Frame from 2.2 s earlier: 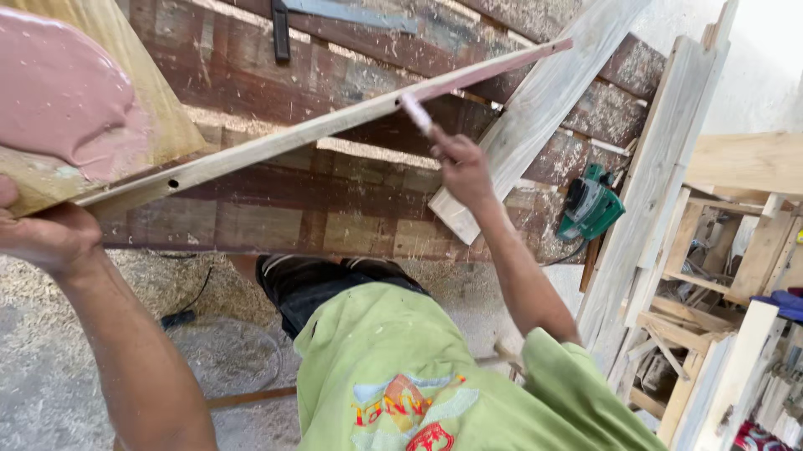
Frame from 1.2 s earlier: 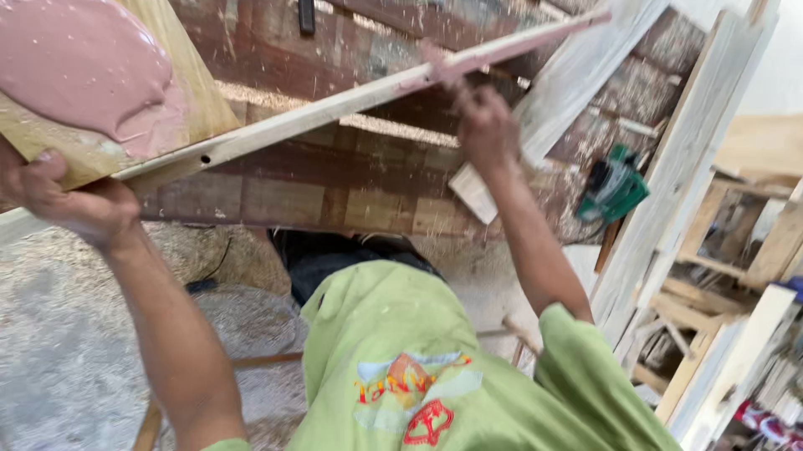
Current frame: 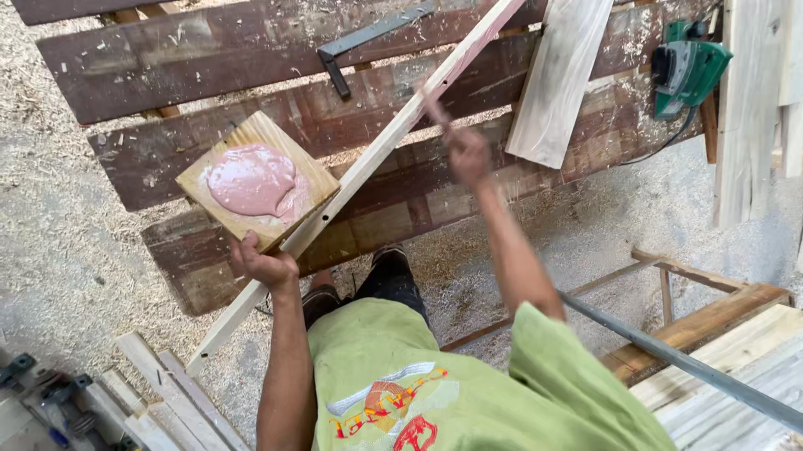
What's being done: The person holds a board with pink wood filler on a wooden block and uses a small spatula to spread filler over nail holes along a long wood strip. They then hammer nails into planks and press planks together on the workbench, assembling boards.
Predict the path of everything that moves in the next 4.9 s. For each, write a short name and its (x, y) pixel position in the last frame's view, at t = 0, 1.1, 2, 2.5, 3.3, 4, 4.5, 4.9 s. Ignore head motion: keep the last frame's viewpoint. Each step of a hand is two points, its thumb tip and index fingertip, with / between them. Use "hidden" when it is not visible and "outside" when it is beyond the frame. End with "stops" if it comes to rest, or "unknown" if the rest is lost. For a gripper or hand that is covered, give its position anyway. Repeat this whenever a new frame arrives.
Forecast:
square wooden block with pink filler: (257, 182) (258, 183) (271, 181) (201, 224) (193, 244) stops
wooden spatula: (442, 119) (476, 67) (342, 227) (427, 157) (447, 127) (395, 190) (439, 106) (391, 190)
long plank with pink-coated edge: (374, 160) (371, 155) (364, 157) (352, 176) (354, 168) (342, 180) stops
left hand: (253, 235)/(236, 212) (262, 238)/(249, 224) (256, 238)/(257, 228) (177, 292)/(166, 260) (174, 307)/(167, 280) (177, 310)/(171, 283) (174, 309)/(171, 287) (186, 314)/(177, 293)
right hand: (441, 129)/(432, 128) (495, 52)/(500, 61) (351, 231)/(358, 232) (427, 172)/(425, 155) (459, 136)/(450, 122) (397, 201)/(393, 181) (443, 127)/(430, 107) (398, 205)/(389, 187)

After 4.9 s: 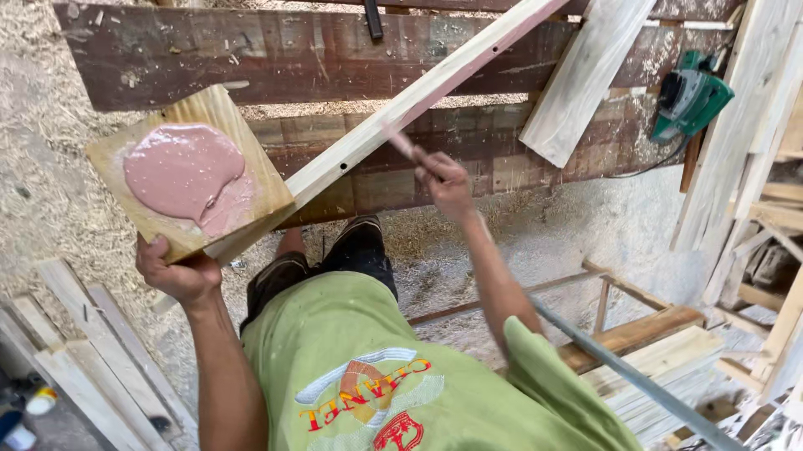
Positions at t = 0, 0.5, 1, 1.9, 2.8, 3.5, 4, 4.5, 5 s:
square wooden block with pink filler: (189, 172) (187, 172) (184, 172) (184, 174) (181, 171) (220, 226) (209, 229) (89, 210) (114, 203)
wooden spatula: (414, 153) (422, 146) (399, 153) (375, 166) (364, 203) (353, 237) (286, 309) (373, 191) (392, 164)
long plank with pink-coated edge: (383, 128) (377, 132) (375, 131) (372, 130) (379, 129) (396, 127) (396, 127) (396, 127) (350, 151)
left hand: (173, 250)/(163, 225) (163, 240)/(156, 203) (164, 239)/(156, 203) (167, 235)/(162, 202) (165, 223)/(167, 215) (172, 309)/(158, 259) (148, 293)/(145, 260) (29, 283)/(59, 248) (111, 268)/(131, 239)
right hand: (417, 171)/(414, 150) (440, 158)/(429, 138) (399, 180)/(399, 158) (376, 196)/(371, 173) (367, 218)/(367, 192) (369, 250)/(375, 242) (298, 319)/(304, 308) (367, 212)/(371, 191) (403, 186)/(398, 168)

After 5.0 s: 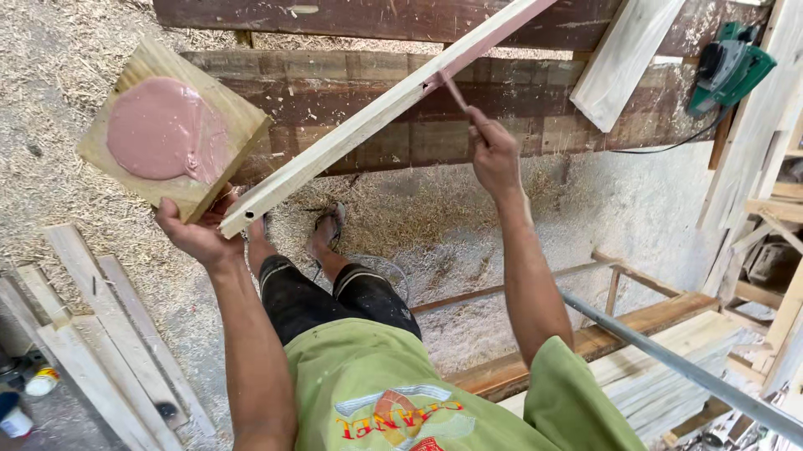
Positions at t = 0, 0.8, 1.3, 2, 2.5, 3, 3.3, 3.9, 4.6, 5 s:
square wooden block with pink filler: (173, 129) (179, 133) (181, 133) (167, 127) (156, 129) (159, 137) (166, 140) stops
wooden spatula: (462, 105) (441, 124) (422, 131) (337, 173) (265, 175) (414, 149) (404, 163) (403, 140) (396, 166) (377, 141)
long plank with pink-coated edge: (445, 68) (446, 81) (440, 87) (422, 90) (401, 110) (430, 93) (437, 89) (435, 89) (423, 92) (424, 93)
left hand: (168, 200)/(185, 174) (182, 197)/(171, 172) (182, 196)/(175, 173) (182, 199)/(164, 168) (144, 203)/(149, 168) (152, 202)/(155, 174) (176, 197)/(173, 177) stops
right hand: (472, 129)/(468, 110) (438, 151)/(436, 129) (436, 154)/(430, 133) (351, 187)/(342, 175) (282, 181)/(284, 178) (421, 169)/(418, 150) (403, 193)/(405, 170) (424, 158)/(412, 139) (409, 189)/(399, 167) (398, 166)/(387, 147)

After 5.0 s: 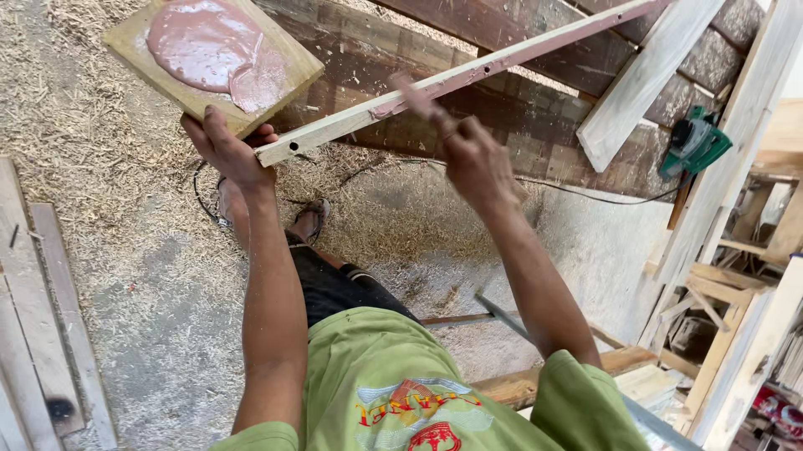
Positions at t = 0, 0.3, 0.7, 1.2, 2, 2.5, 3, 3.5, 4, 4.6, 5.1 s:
square wooden block with pink filler: (213, 53) (215, 53) (214, 55) (216, 54) (225, 68) (229, 77) (223, 74) (210, 61) (211, 56) (278, 30) (270, 40)
wooden spatula: (429, 110) (431, 132) (376, 167) (385, 150) (385, 118) (352, 180) (340, 161) (391, 142) (351, 203) (367, 135) (326, 212)
left hand: (208, 110)/(201, 93) (208, 112)/(197, 96) (209, 111)/(201, 94) (210, 113)/(195, 94) (207, 115)/(202, 99) (207, 117)/(201, 97) (206, 117)/(205, 98) (206, 117)/(194, 99) (200, 114)/(200, 98) (166, 95)/(198, 74) (172, 78)/(201, 60)
right hand: (444, 140)/(436, 120) (439, 153)/(433, 133) (388, 191)/(379, 163) (400, 171)/(390, 146) (394, 152)/(381, 125) (371, 207)/(362, 178) (362, 187)/(347, 159) (397, 183)/(393, 154) (362, 229)/(356, 201) (389, 154)/(398, 152) (354, 225)/(345, 217)

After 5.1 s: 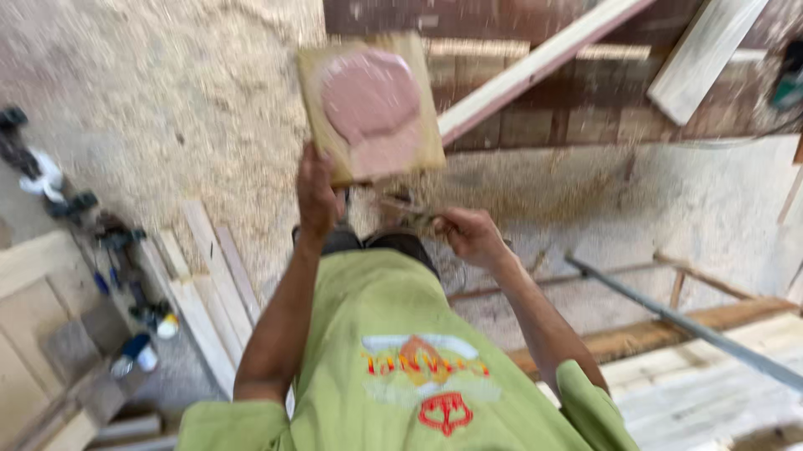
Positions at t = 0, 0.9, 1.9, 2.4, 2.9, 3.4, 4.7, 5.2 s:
square wooden block with pink filler: (369, 108) (280, 123) (315, 81) outside outside stops
wooden spatula: (420, 215) (415, 205) (460, 195) (497, 224) (544, 88) outside stops
long plank with pink-coated edge: (565, 48) (565, 48) (565, 48) (565, 48) (565, 48) outside (599, 32) (589, 51)
left hand: (327, 157)/(336, 138) (258, 174)/(258, 154) (292, 113)/(303, 103) outside outside (330, 132)/(331, 139) (342, 137)/(367, 160) (349, 145)/(365, 164)
right hand: (440, 221)/(433, 217) (424, 223)/(418, 203) (443, 215)/(451, 198) (491, 241)/(496, 233) (555, 95)/(559, 77) outside (471, 129)/(467, 93) (492, 148)/(509, 118)

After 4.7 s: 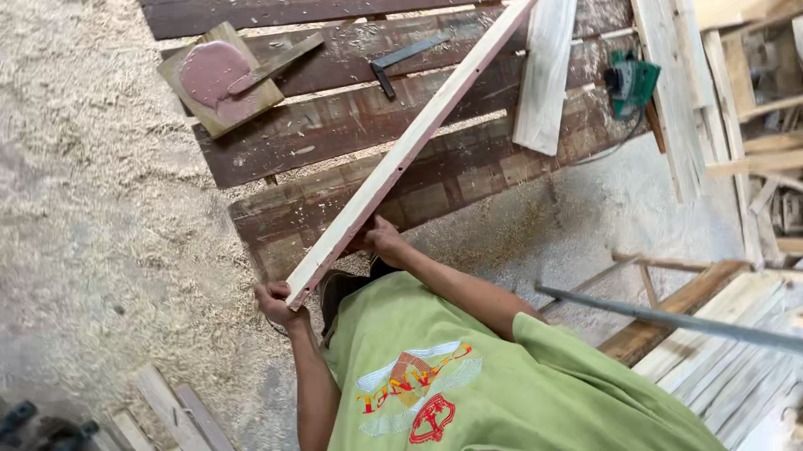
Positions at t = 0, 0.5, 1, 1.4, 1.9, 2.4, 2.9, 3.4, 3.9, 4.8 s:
long plank with pink-coated edge: (420, 135) (422, 149) (414, 142) (468, 84) (530, 46) stops
long bare plank with edge holes: (665, 88) (665, 88) (665, 88) (665, 88) (665, 88) (732, 52) (736, 42) (716, 47) (735, 39) (750, 35)
small bunch of wooden dowels: hidden hidden hidden hidden hidden hidden hidden (631, 35) (655, 33) (666, 74)
left hand: (242, 280)/(272, 292) (254, 283)/(273, 295) (250, 283)/(278, 283) (458, 226)/(449, 244) (569, 164)/(563, 174) (644, 148)/(636, 154) (637, 57)/(627, 52) (638, 37)/(633, 22) (662, 33)/(655, 23) (669, 56)/(665, 65)
right hand: (355, 235)/(346, 205) (387, 240)/(396, 209) (497, 262)/(496, 252) (563, 299)/(566, 294) (646, 213)/(674, 201) (701, 202)/(699, 187) (718, 192)/(707, 184) (708, 197)/(702, 191) (730, 191)/(730, 185) (644, 141)/(651, 127)

